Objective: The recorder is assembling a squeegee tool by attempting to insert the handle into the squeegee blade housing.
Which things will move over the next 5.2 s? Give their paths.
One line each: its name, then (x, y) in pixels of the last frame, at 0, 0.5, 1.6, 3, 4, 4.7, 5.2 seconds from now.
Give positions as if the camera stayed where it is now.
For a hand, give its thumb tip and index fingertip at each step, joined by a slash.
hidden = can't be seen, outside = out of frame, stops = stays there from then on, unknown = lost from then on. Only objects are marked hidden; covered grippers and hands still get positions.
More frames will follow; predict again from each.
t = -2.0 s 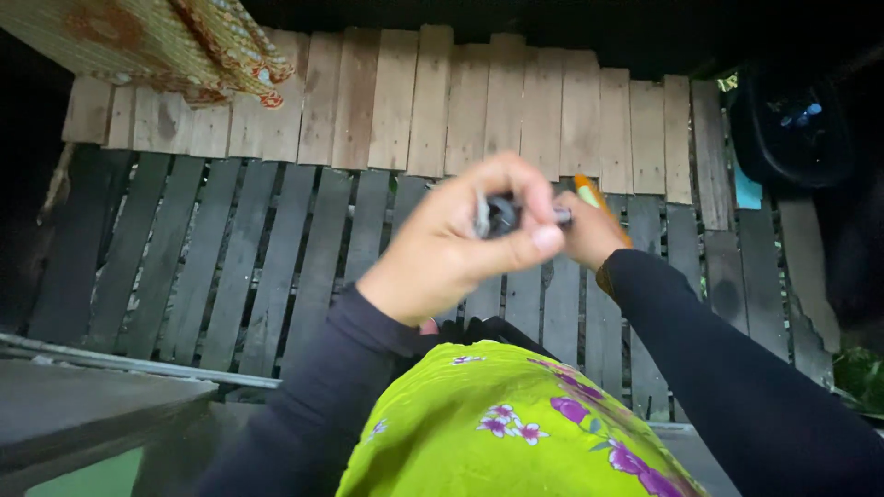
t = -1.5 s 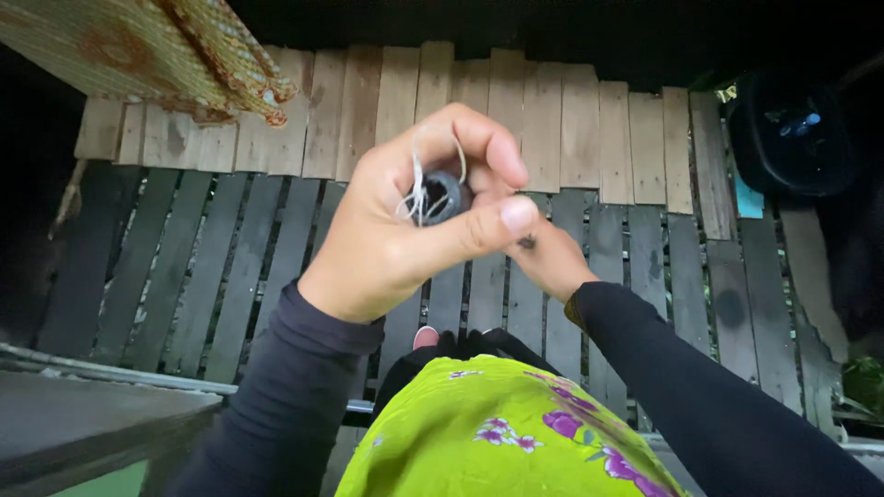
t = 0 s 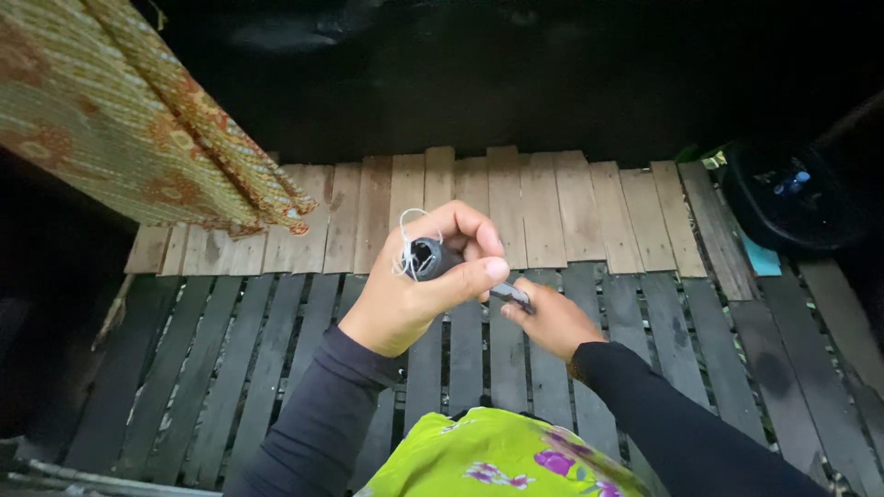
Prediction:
long-handled floor brush with orange head: (510, 293) (526, 262) (452, 308) (421, 324) (417, 359) (503, 365) (397, 365)
left hand: (499, 269)/(493, 254) (499, 221)/(491, 215) (385, 268)/(378, 269) (356, 319)/(361, 291) (379, 352)/(371, 338) (451, 363)/(446, 360) (280, 338)/(286, 340)
right hand: (504, 311)/(519, 306) (526, 286)/(541, 285) (462, 327)/(478, 323) (418, 332)/(440, 317) (407, 363)/(405, 338) (503, 371)/(525, 364) (400, 375)/(417, 361)

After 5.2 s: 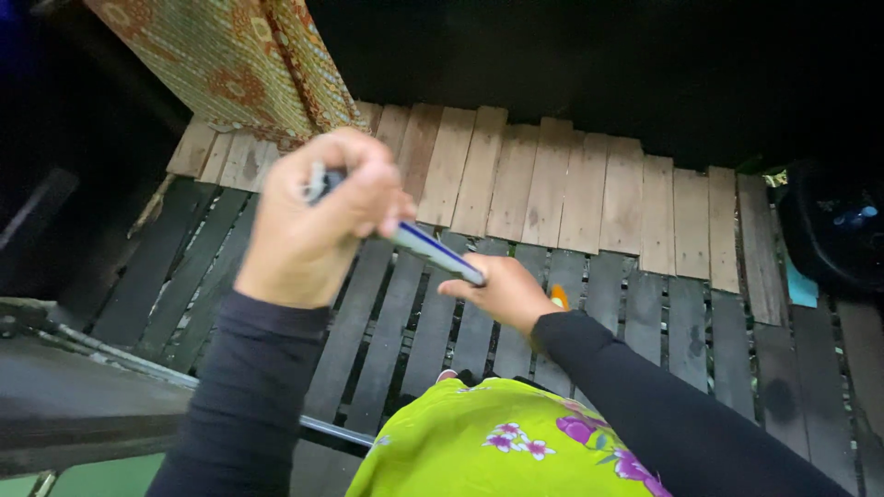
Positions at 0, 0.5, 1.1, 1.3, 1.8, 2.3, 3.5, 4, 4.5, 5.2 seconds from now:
long-handled floor brush with orange head: (456, 264) (506, 279) (497, 282) (465, 266) (524, 285) (513, 272) (540, 270) (494, 270) (568, 283) (504, 272)
left hand: (383, 179)/(385, 186) (419, 229)/(413, 218) (424, 246)/(447, 230) (378, 232)/(416, 198) (455, 298)/(464, 268) (456, 269)/(459, 250) (482, 219)/(480, 214) (405, 142)/(403, 164) (491, 198)/(476, 211) (442, 159)/(429, 201)
right hand: (442, 289)/(459, 282) (504, 299)/(526, 294) (497, 311)/(510, 301) (465, 295)/(479, 286) (523, 301)/(535, 287) (509, 292)/(515, 275) (542, 295)/(557, 287) (504, 315)/(520, 308) (572, 312)/(585, 308) (491, 300)/(515, 308)

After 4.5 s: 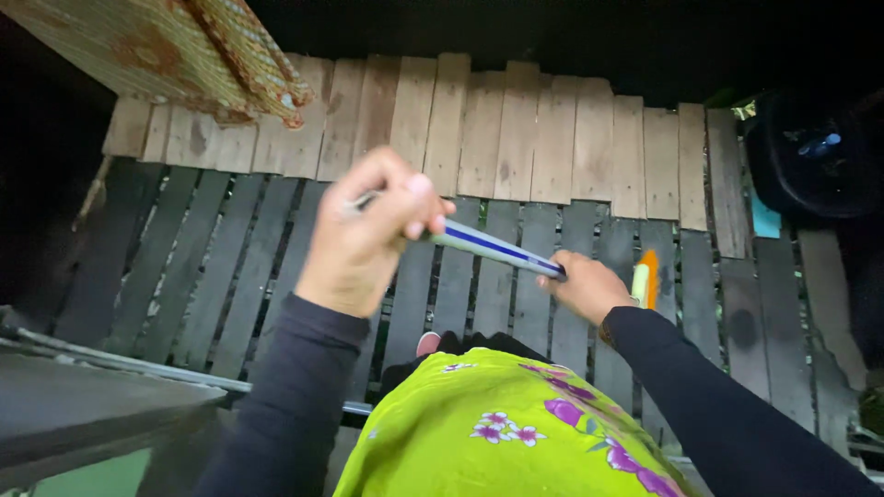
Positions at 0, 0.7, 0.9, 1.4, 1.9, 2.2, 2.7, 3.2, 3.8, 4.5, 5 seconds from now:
long-handled floor brush with orange head: (529, 261) (455, 262) (444, 265) (566, 254) (485, 231) (456, 226) (528, 253) (482, 204) (563, 250) (537, 219) (506, 229)
left hand: (422, 189)/(407, 206) (333, 162)/(330, 214) (289, 173)/(303, 217) (517, 190)/(516, 200) (417, 121)/(425, 118) (314, 101)/(335, 117) (471, 204)/(474, 196) (439, 160)/(438, 146) (549, 154)/(527, 172) (410, 113)/(403, 128) (463, 202)/(437, 202)
right hand: (540, 281)/(554, 275) (452, 281)/(480, 285) (451, 282)/(474, 282) (560, 277)/(578, 272) (482, 252)/(503, 252) (457, 249)/(474, 251) (526, 266)/(540, 256) (489, 220)/(494, 210) (561, 268)/(575, 276) (548, 236)/(551, 235) (509, 244)/(516, 238)

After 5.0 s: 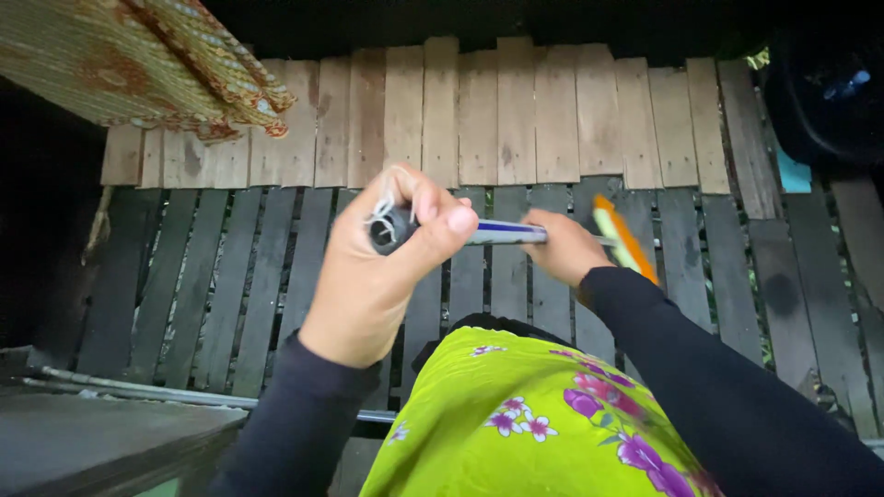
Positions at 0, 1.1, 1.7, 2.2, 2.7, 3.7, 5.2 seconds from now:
long-handled floor brush with orange head: (518, 233) (409, 255) (457, 250) (565, 285) (335, 242) (60, 186) (35, 322)
left hand: (461, 220)/(428, 222) (339, 318)/(331, 269) (369, 271)/(357, 248) (496, 285)/(498, 278) outside/(91, 225) outside outside
right hand: (522, 243)/(529, 236) (422, 254)/(414, 239) (477, 253)/(472, 241) (569, 289)/(575, 286) (375, 261)/(395, 254) (190, 222)/(205, 214) (137, 326)/(151, 303)

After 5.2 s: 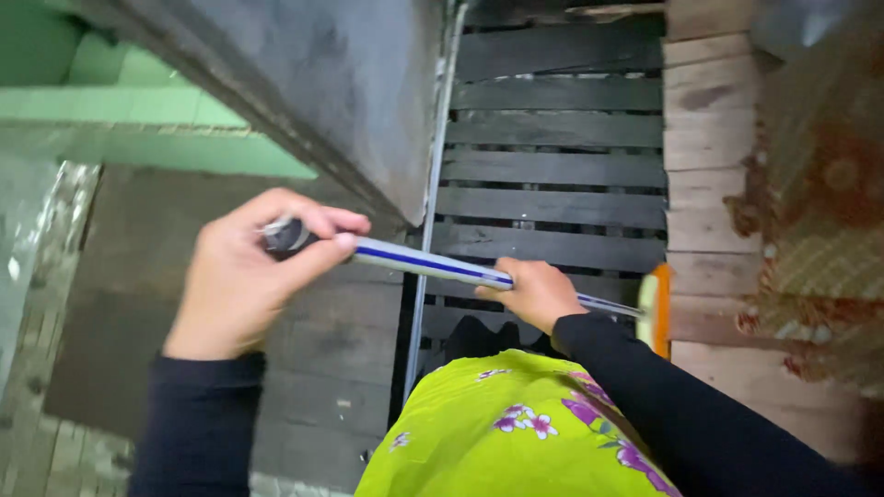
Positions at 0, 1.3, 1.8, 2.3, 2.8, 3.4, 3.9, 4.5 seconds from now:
long-handled floor brush with orange head: (477, 275) (345, 189) (412, 141) (305, 144) (289, 120) (435, 51) (403, 62) (513, 106)
left hand: (345, 245)/(331, 236) (194, 139)/(190, 141) (341, 198)/(339, 179) (218, 131)/(207, 106) (237, 75)/(213, 61) (442, 39)/(409, 18) outside (478, 102)/(466, 106)
right hand: (481, 290)/(506, 286) (395, 211)/(403, 205) (440, 154)/(454, 142) (343, 171)/(340, 152) (360, 119)/(366, 108) (450, 103)/(450, 91) (402, 134)/(400, 126) (537, 136)/(536, 127)

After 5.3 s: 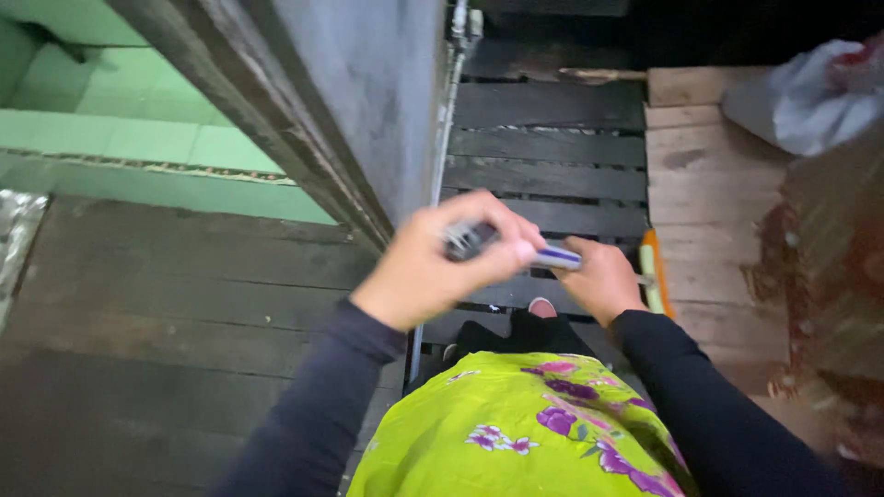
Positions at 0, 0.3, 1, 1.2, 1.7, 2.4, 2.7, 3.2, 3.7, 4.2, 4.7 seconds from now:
long-handled floor brush with orange head: (561, 258) (598, 284) outside outside outside outside outside outside outside outside outside
left hand: (523, 256)/(514, 252) (584, 295)/(565, 291) outside outside outside outside outside outside outside outside unknown
right hand: (555, 263)/(567, 259) (579, 287)/(598, 293) outside outside outside outside outside outside outside outside outside

